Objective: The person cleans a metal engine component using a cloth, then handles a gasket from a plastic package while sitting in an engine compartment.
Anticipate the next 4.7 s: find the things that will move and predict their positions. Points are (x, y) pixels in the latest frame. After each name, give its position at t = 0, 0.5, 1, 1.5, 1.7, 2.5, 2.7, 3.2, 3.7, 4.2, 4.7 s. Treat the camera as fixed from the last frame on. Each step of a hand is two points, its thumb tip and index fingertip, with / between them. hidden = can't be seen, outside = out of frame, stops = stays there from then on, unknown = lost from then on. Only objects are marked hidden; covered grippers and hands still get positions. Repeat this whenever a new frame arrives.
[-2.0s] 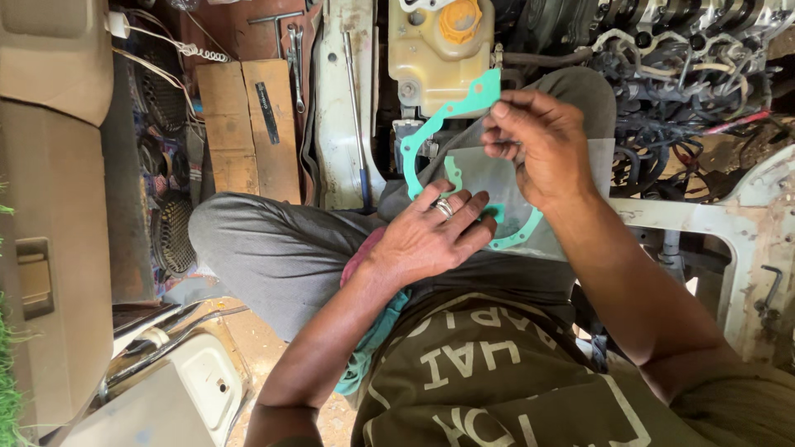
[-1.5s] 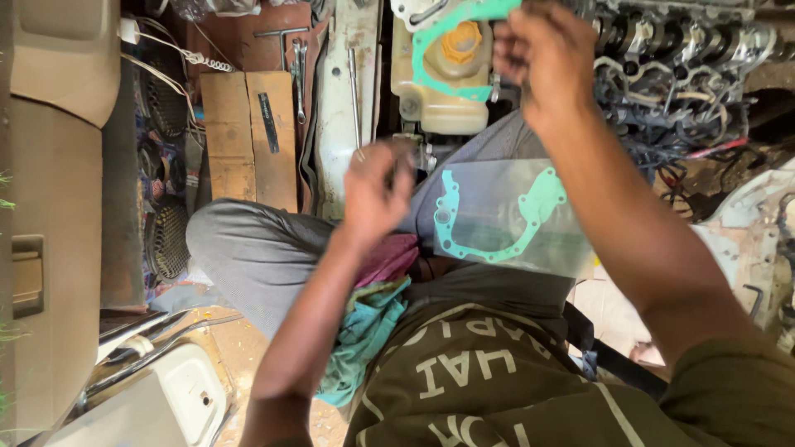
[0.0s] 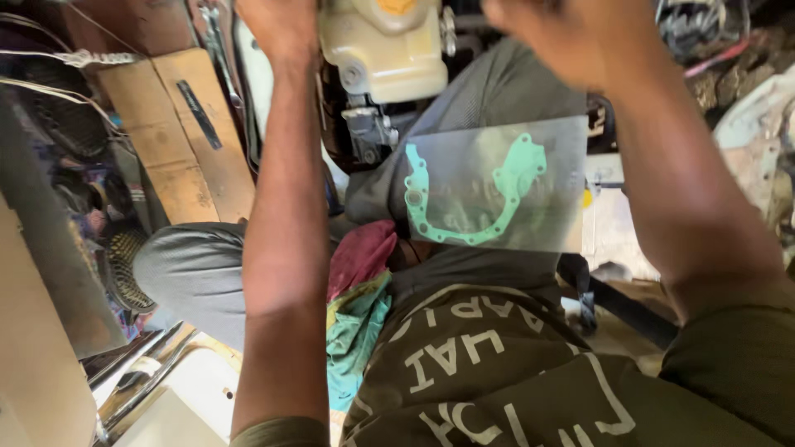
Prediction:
loose green U-shaped gasket: hidden hidden hidden (303, 133) (298, 153) (193, 108) (213, 108) (207, 115) (153, 135) (146, 131) (158, 147)
clear plastic bag with green gasket: (494, 189) (499, 166) (527, 162) (503, 153) (454, 148) (289, 173) (296, 182) (299, 177) (282, 176) (274, 172) (282, 175)
right hand: (511, 42)/(527, 7) (541, 158)/(594, 118) (582, 156)/(581, 130) (581, 136)/(579, 111) (537, 129)/(528, 92) (399, 126)/(365, 126) (397, 118)/(361, 126) (391, 125)/(355, 137) (360, 168)/(349, 152) (360, 168)/(349, 152) (360, 165)/(349, 142)

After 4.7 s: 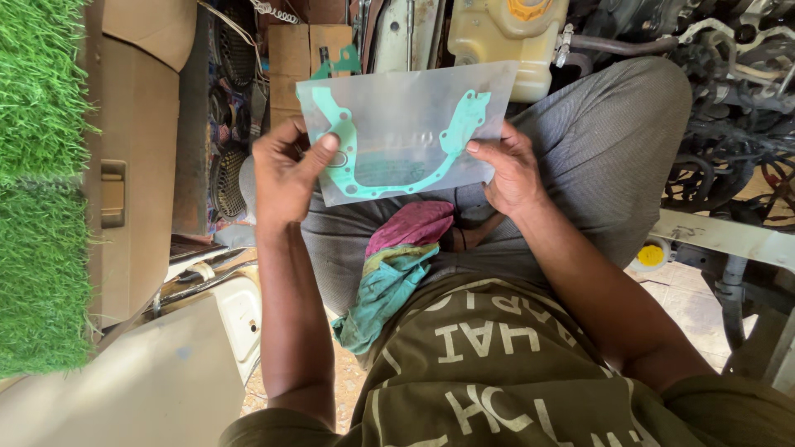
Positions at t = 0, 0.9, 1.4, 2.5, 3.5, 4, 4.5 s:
loose green U-shaped gasket: (330, 67) (339, 85) (348, 63) (352, 130) (440, 119) (526, 215) (671, 196)
clear plastic bag with green gasket: (405, 132) (398, 133) (407, 125) (500, 121) (619, 175) (619, 175) (607, 182)
left hand: (334, 139)/(332, 131) (337, 146)/(340, 144) (346, 118)/(347, 120) (356, 156)/(345, 119) (432, 115)/(444, 118) (494, 201)/(519, 194) (547, 153)/(548, 120)
right hand: (471, 148)/(469, 125) (466, 146)/(467, 120) (459, 156)/(460, 141) (536, 143)/(538, 104) (733, 191)/outside (587, 201)/(578, 182) outside

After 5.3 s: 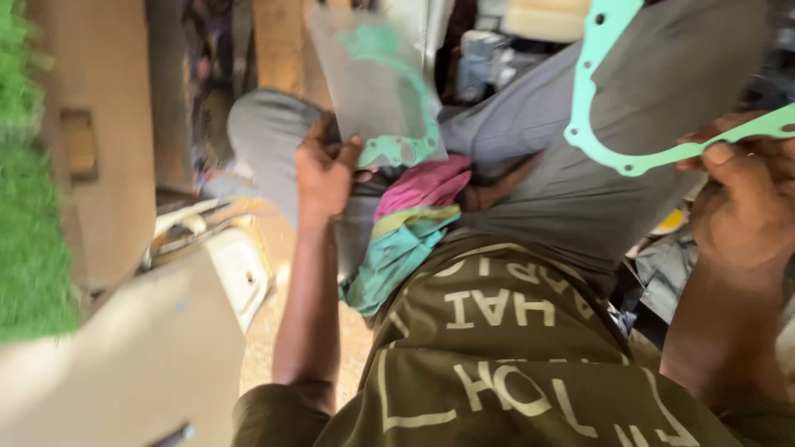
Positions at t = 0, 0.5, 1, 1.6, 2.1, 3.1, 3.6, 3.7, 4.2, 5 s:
loose green U-shaped gasket: (596, 151) (449, 198) (453, 196) (440, 187) (441, 190) (393, 168) (402, 161) (395, 166) (370, 169) hidden
clear plastic bag with green gasket: (379, 89) (332, 153) (332, 154) (340, 154) (354, 145) (380, 162) (388, 164) (383, 164) (347, 155) (354, 139)
left hand: (355, 140)/(340, 116) (345, 190)/(318, 158) (343, 171)/(319, 150) (355, 171)/(335, 144) (357, 167)/(333, 136) (356, 157)/(361, 155) (351, 161)/(358, 158) (349, 162)/(355, 154) (334, 158)/(326, 130) (362, 158)/(364, 124)
right hand: (716, 154)/(719, 145) (512, 187)/(504, 176) (511, 181)/(508, 176) (500, 191)/(486, 176) (500, 191)/(488, 177) (418, 172)/(415, 167) (432, 167)/(434, 155) (433, 171)/(435, 161) (424, 180)/(432, 174) (401, 184)/(407, 166)

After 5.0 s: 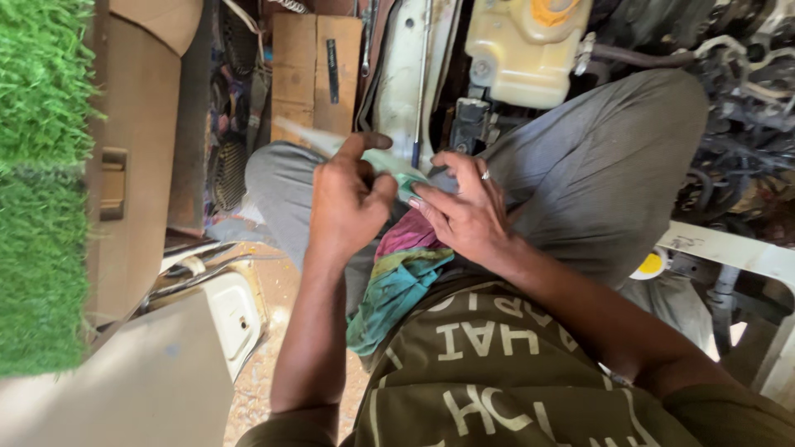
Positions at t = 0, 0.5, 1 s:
clear plastic bag with green gasket: (370, 159) (393, 175) (391, 168)
right hand: (413, 203)/(419, 186) (426, 200)/(421, 187) (432, 207)/(440, 183)

